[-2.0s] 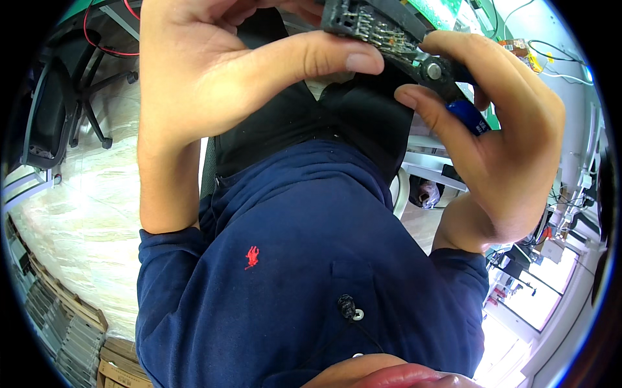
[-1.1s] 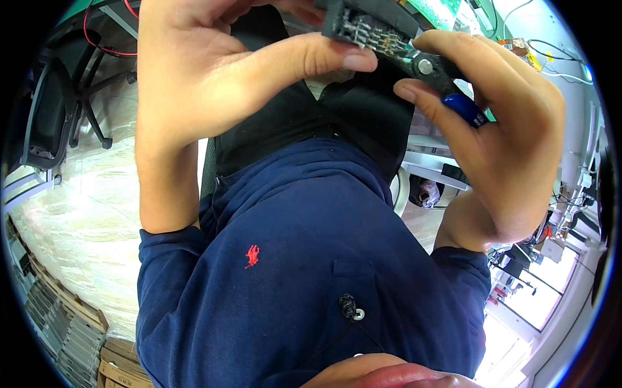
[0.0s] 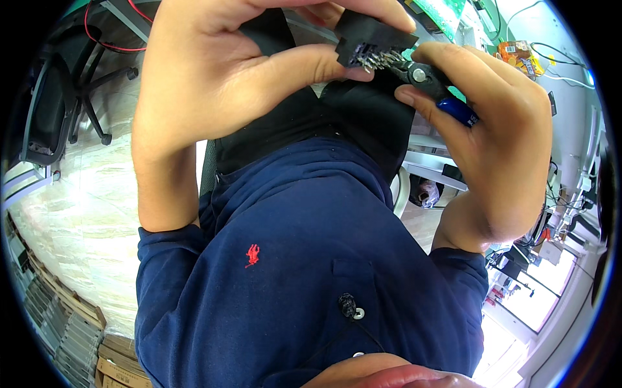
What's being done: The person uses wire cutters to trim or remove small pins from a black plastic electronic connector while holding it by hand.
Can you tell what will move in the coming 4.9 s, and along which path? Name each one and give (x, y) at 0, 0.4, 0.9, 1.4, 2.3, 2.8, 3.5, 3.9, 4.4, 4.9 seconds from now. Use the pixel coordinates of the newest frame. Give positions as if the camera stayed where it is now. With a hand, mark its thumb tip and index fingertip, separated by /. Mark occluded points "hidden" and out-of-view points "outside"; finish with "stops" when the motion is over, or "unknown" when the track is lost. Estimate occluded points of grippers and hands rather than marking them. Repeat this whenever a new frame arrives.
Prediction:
black plastic connector: (372, 41) (364, 11) (379, 4) (412, 43) (420, 54) (422, 66) (433, 62) (435, 61) (434, 66) (431, 69)
blue-handled wire cutters: (434, 87) (447, 83) (478, 121) (490, 109) (499, 118) (492, 130) (497, 117) stops
left hand: (344, 56)/(387, 10) (339, 42)/outside (346, 66)/outside (366, 82)/outside (380, 83)/(400, 6) (367, 86)/outside (373, 95)/outside (377, 88)/(387, 6) (399, 86)/(382, 29) (376, 101)/(388, 33)
right hand: (422, 97)/(432, 56) (414, 91)/(430, 43) (413, 117)/(448, 48) (395, 109)/(457, 31) (427, 114)/(496, 51) (398, 110)/(472, 50) (423, 103)/(473, 41) (461, 114)/(469, 37) (473, 123)/(455, 44) (470, 112)/(460, 52)

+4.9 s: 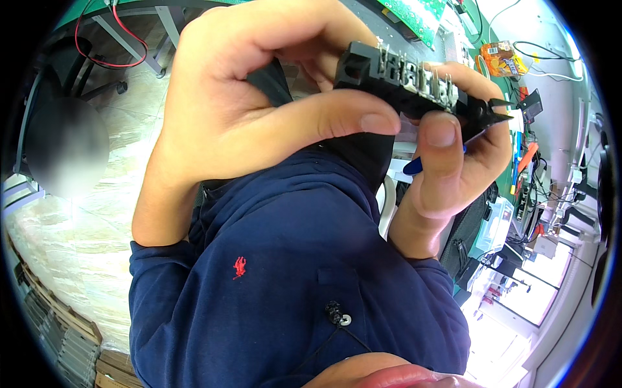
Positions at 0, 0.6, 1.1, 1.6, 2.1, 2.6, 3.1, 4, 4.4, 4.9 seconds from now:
black plastic connector: (398, 82) (369, 69) (426, 88) (463, 81) (458, 95) (456, 95) (449, 92) (428, 72) (431, 75) (432, 78)
blue-handled wire cutters: (471, 124) (502, 133) (498, 132) (476, 126) (452, 121) (452, 122) (449, 122) (443, 103) stops
left hand: (345, 118)/(356, 50) (336, 84)/(353, 46) (411, 93)/(424, 76) (456, 69)/(455, 77) (457, 88)/(452, 88) (454, 89)/(449, 87) (446, 94)/(445, 85) (428, 84)/(420, 74) (429, 89)/(425, 81) (432, 92)/(428, 82)
right hand: (435, 123)/(430, 62) (521, 117)/(502, 99) (498, 117)/(493, 113) (465, 119)/(472, 108) (446, 119)/(455, 109) (446, 120)/(457, 113) (444, 122)/(456, 112) (437, 104)/(450, 95) stops

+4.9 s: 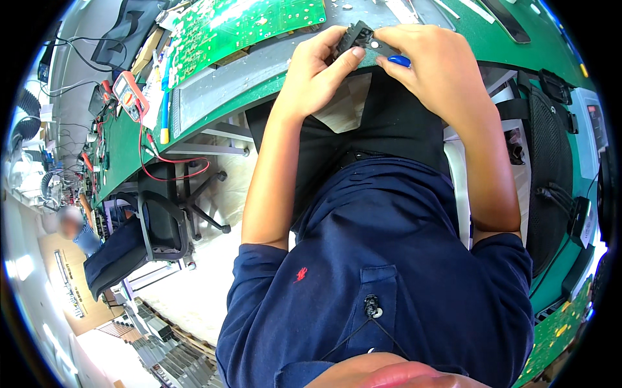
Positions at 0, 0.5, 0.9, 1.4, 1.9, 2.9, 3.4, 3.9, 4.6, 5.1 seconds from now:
black plastic connector: (355, 40) (353, 39) (353, 40) (354, 38) (350, 36) (359, 31) (363, 31) (362, 28) outside outside
blue-handled wire cutters: (388, 50) (389, 51) (389, 51) (388, 51) (384, 49) (389, 47) (391, 44) (390, 42) (367, 2) outside
left hand: (363, 51)/(361, 43) (363, 53)/(359, 43) (363, 52)/(360, 40) (362, 50)/(354, 48) (360, 48)/(354, 42) (368, 44)/(350, 39) (371, 45)/(350, 43) (369, 39)/(354, 35) outside outside
right hand: (386, 58)/(384, 35) (390, 58)/(386, 33) (387, 58)/(382, 32) (383, 56)/(386, 36) (379, 55)/(380, 35) (387, 53)/(392, 40) (388, 50)/(396, 40) (391, 50)/(399, 41) (357, 10)/(369, 1) outside

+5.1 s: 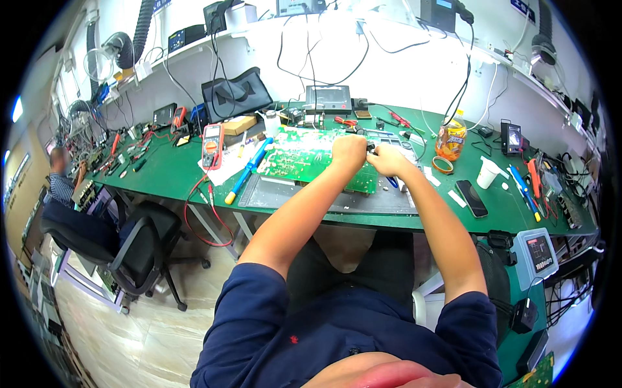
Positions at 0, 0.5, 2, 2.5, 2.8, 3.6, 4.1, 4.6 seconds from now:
black plastic connector: (369, 147) (366, 109) (402, 266) (449, 232) (413, 258) (383, 203) (390, 214) (383, 202)
blue-handled wire cutters: (383, 167) (386, 139) (472, 247) (536, 224) (547, 178) (466, 203) (460, 211) (453, 208)
left hand: (359, 150)/(358, 151) (361, 126)/(358, 117) (381, 282)/(433, 213) (410, 291)/(476, 217) (360, 272)/(412, 103) (346, 309)/(429, 121) (352, 309)/(465, 166) (361, 279)/(432, 136)
right hand: (367, 158)/(376, 163) (367, 131)/(377, 138) (464, 253)/(457, 211) (511, 231)/(517, 192) (518, 184)/(517, 154) (459, 216)/(474, 199) (457, 213)/(470, 194) (450, 216)/(460, 195)

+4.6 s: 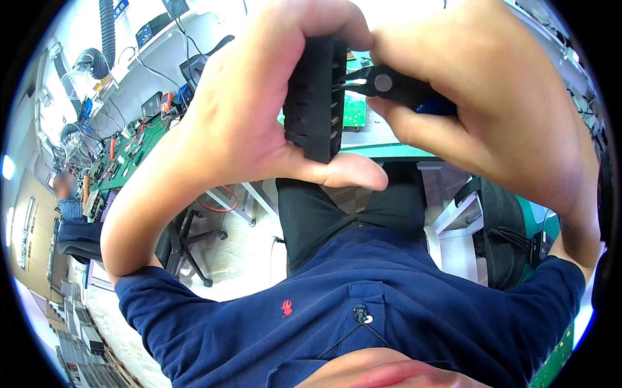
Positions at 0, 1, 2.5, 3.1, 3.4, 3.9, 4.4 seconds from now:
black plastic connector: (317, 97) (306, 127) hidden (354, 150) (348, 133) (336, 140) (284, 94)
blue-handled wire cutters: (406, 91) (394, 114) hidden (408, 148) (401, 129) (394, 143) (453, 97)
left hand: (332, 197)/(335, 13) (337, 162)/(336, 32) (349, 136)/(350, 82) (374, 175)/(363, 117) (350, 156)/(365, 91) (337, 172)/(367, 102) (284, 119)/(291, 72)
right hand: (409, 104)/(407, 73) (386, 126)/(383, 93) (377, 145)/(382, 132) (391, 161)/(391, 142) (384, 143)/(389, 133) (376, 159)/(380, 154) (429, 72)/(443, 95)

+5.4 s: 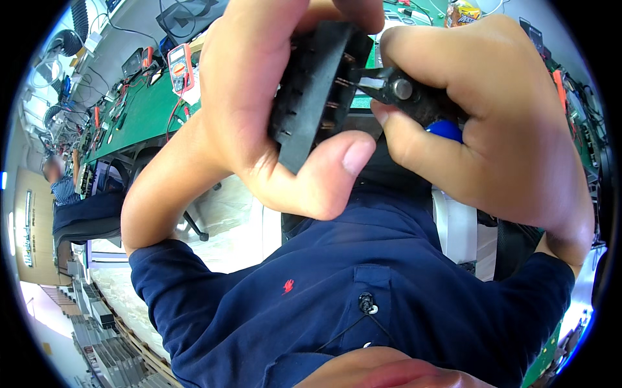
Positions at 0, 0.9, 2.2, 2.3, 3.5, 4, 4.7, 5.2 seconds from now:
black plastic connector: (317, 92) (312, 102) (322, 103) (320, 104) (320, 190) (329, 184) (332, 199) (309, 194)
blue-handled wire cutters: (426, 103) (408, 107) (359, 95) (359, 95) (392, 158) (402, 156) (418, 167) (405, 159)
left hand: (492, 209)/(336, 3) (484, 186)/(325, 13) (336, 132)/(332, 29) (337, 131)/(338, 33) (370, 211)/(366, 101) (362, 192)/(358, 97) (363, 216)/(359, 111) (345, 219)/(334, 110)
right hand: (419, 117)/(410, 82) (416, 128)/(408, 90) (391, 129)/(382, 97) (389, 128)/(380, 96) (384, 161)/(380, 139) (375, 162)/(375, 142) (379, 175)/(383, 155) (380, 147)/(347, 20)

